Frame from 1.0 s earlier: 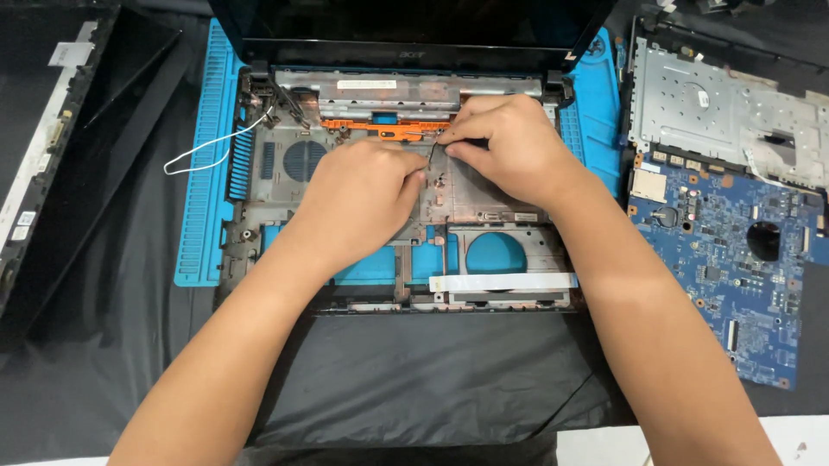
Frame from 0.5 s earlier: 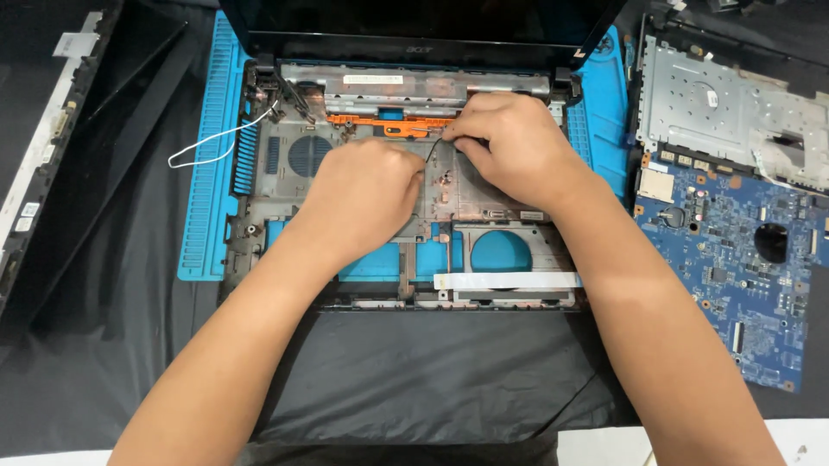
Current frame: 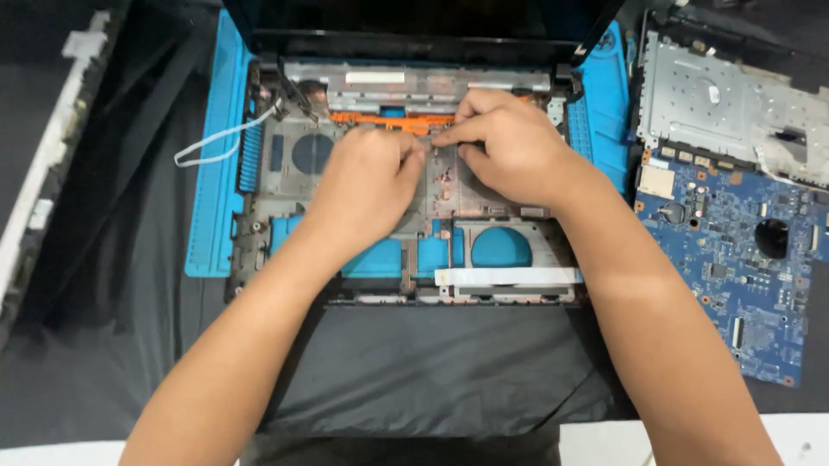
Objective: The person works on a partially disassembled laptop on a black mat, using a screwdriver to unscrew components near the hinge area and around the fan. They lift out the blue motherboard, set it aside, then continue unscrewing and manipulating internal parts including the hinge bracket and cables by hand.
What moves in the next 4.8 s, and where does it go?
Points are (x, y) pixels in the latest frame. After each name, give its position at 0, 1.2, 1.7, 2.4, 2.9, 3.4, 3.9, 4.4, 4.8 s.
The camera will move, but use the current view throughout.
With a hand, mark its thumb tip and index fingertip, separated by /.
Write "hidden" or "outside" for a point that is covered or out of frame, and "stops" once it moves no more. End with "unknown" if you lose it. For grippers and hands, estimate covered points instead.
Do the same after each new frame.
thin black cable: (429, 146) (436, 166) (433, 171) stops
left hand: (418, 156)/(420, 158) (432, 190)/(428, 188) (423, 188)/(430, 178) (423, 193)/(426, 183) (423, 207)/(426, 194) (422, 206)/(425, 210) (422, 212)/(417, 221) (430, 215)/(434, 212) (418, 216)/(419, 219)
right hand: (466, 154)/(437, 144) (441, 160)/(440, 149) (443, 159)/(437, 150) (438, 166)/(438, 147) (435, 171)/(438, 149) (434, 173)/(437, 150) (440, 192)/(438, 151) stops

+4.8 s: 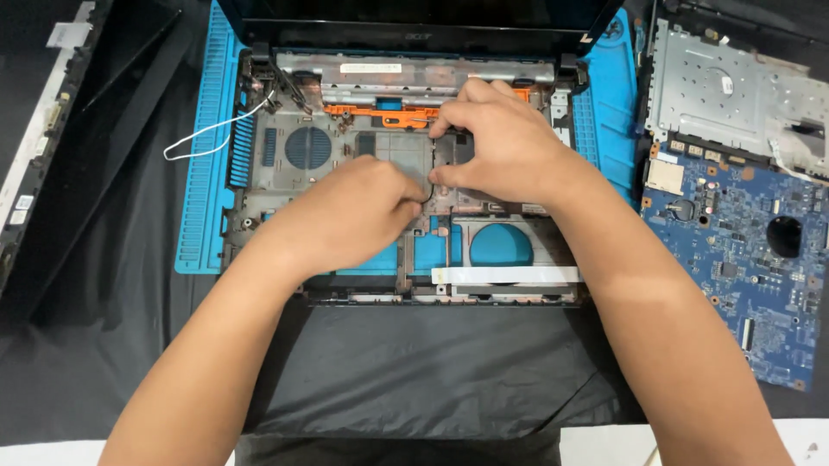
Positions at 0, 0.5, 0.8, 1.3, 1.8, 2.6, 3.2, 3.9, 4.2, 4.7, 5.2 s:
thin black cable: (433, 166) (431, 166) (429, 166) (425, 179) (416, 180) (422, 181) (424, 183) (426, 187) stops
left hand: (419, 208)/(420, 210) (400, 242)/(410, 230) (411, 248)/(416, 210) (404, 235)/(425, 199) (405, 236)/(418, 198) (404, 242)/(416, 196) (403, 244)/(418, 203) (404, 250)/(416, 233) (410, 253)/(423, 242) (423, 249)/(431, 241) (417, 227)/(423, 220)
right hand: (438, 181)/(439, 139) (435, 182)/(439, 139) (433, 183)/(436, 139) (459, 180)/(460, 147) (435, 277)/(434, 234) (433, 259)/(435, 214) (434, 254)/(426, 215) (465, 218)/(446, 209) (472, 218)/(440, 208) (493, 190)/(476, 182) (480, 203)/(467, 187)

